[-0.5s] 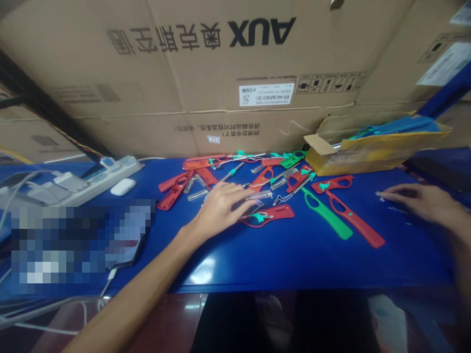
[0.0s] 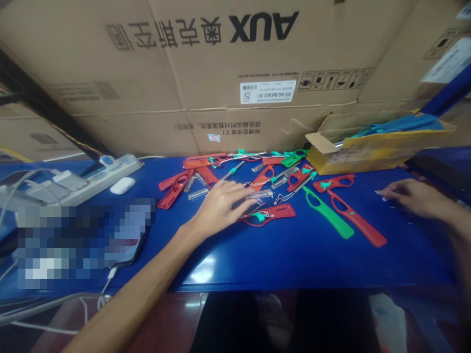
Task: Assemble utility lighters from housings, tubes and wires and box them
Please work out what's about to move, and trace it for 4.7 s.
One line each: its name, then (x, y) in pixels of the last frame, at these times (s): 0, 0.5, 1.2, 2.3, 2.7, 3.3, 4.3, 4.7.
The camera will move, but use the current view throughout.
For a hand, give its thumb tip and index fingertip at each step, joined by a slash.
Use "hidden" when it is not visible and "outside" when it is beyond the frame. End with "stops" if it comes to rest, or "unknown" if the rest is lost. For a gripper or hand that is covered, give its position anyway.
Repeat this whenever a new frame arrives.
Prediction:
clear lighter gas tank: (261, 195) (260, 194) (249, 181) (255, 195) (256, 196) (258, 198) (260, 200) (261, 202)
small white plastic valve lever: (380, 193) hidden hidden (269, 196) (269, 196) (269, 198) (269, 203) (270, 204)
left hand: (256, 202)/(258, 195) (254, 199)/(257, 193) (245, 184)/(251, 178) (258, 198)/(262, 192) (258, 200)/(263, 193) (259, 202)/(264, 195) stops

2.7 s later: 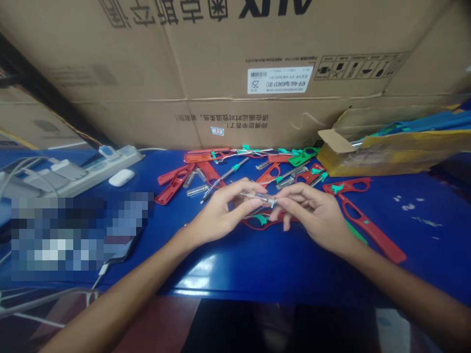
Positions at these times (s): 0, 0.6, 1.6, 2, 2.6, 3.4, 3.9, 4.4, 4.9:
left hand: (261, 203)/(267, 195) (262, 205)/(269, 198) (263, 206)/(269, 201) (265, 208)/(270, 202) (267, 208)/(271, 202) (266, 208)/(271, 195) (265, 208)/(266, 204) (267, 211)/(263, 208) (266, 209)/(262, 208)
right hand: (278, 202)/(277, 202) (279, 203)/(281, 205) (279, 208)/(277, 213) (281, 210)/(278, 218) (283, 211)/(278, 214) (285, 206)/(281, 202) (278, 216)/(275, 205) (279, 215)/(272, 208) (277, 214)/(272, 209)

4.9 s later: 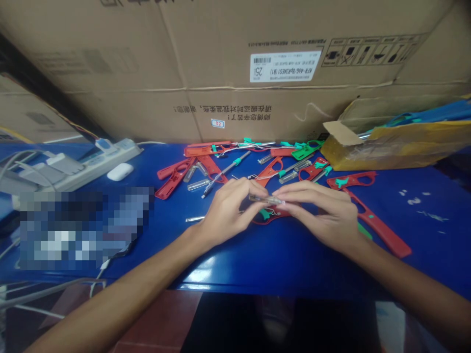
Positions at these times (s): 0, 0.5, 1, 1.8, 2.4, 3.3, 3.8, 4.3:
clear lighter gas tank: (266, 199) (282, 189) (299, 195) (289, 200) stops
small white plastic valve lever: (280, 202) (297, 186) (283, 198) (275, 203) stops
left hand: (269, 204)/(266, 202) (276, 210)/(272, 196) (270, 205)/(267, 202) stops
right hand: (281, 208)/(277, 203) (282, 198)/(280, 191) (287, 202)/(283, 200) (279, 207)/(281, 203) (279, 206)/(281, 202) (279, 205)/(281, 202) (278, 207)/(279, 203) (276, 208)/(277, 204)

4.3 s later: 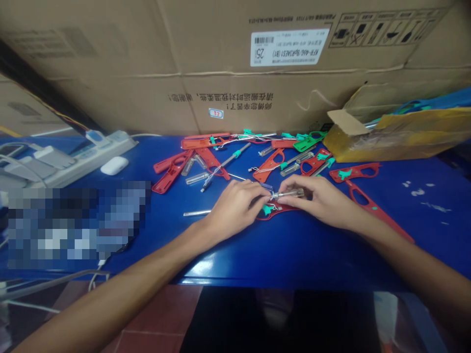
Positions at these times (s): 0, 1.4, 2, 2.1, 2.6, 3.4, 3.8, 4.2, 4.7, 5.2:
red lighter body with metal tube and green trigger: (266, 211) (266, 211) (266, 211) (266, 211) (266, 211) (266, 211) (262, 212) (260, 206) stops
left hand: (270, 198)/(272, 201) (269, 197)/(270, 202) (264, 197)/(269, 204) (264, 196)/(268, 204) (271, 198)/(272, 198) (270, 202)/(270, 199) (251, 230)/(247, 206) (244, 211)/(243, 202) (239, 202)/(237, 201) (240, 205)/(239, 203)

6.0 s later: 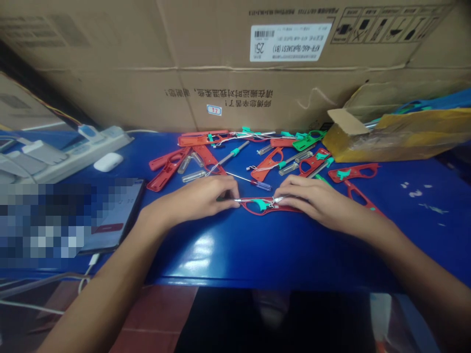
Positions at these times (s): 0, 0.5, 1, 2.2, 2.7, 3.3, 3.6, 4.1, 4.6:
red lighter cover half with green switch: (313, 163) (313, 163) (313, 163) (313, 163) (313, 163) (313, 163) (313, 164) (313, 165) (328, 153)
left hand: (238, 205)/(237, 202) (239, 204)/(236, 202) (239, 205)/(234, 203) (238, 204)/(235, 203) (243, 200)/(243, 199) (243, 198)/(241, 200) stops
right hand: (282, 200)/(273, 203) (282, 206)/(275, 206) (281, 211)/(275, 211) (284, 204)/(269, 204) (286, 201)/(276, 200) (285, 200)/(276, 202) (300, 180)/(288, 177) (317, 168)/(302, 164) (324, 151)/(308, 143)

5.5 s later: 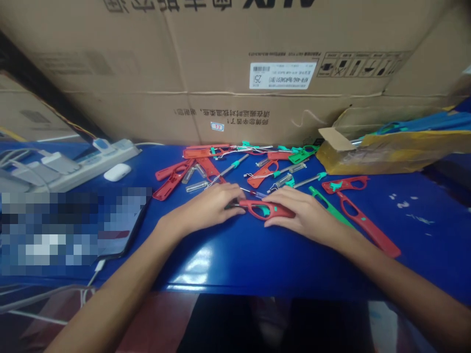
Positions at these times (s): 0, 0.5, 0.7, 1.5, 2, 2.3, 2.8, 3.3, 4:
red lighter body with metal tube and green trigger: (256, 211) (258, 212) (259, 213) (258, 213) (261, 213) (259, 203) (263, 204) (264, 194) (275, 199)
red lighter cover half with green switch: (267, 209) (268, 210) (268, 211) (273, 211) (272, 212) (271, 205) (270, 203) (275, 193) (280, 201)
left hand: (245, 210)/(244, 207) (245, 208)/(243, 206) (245, 209)/(244, 207) (248, 209)/(246, 207) (248, 207)/(244, 210) (246, 199)/(244, 201) (258, 210)/(268, 200) (252, 198)/(261, 183) (265, 207)/(279, 196)
right hand: (267, 224)/(262, 202) (265, 224)/(261, 205) (265, 226)/(262, 207) (277, 217)/(272, 209) (275, 218)/(274, 210) (279, 210)/(273, 202) (280, 207)/(270, 199) (282, 199)/(277, 190) (274, 203)/(274, 195)

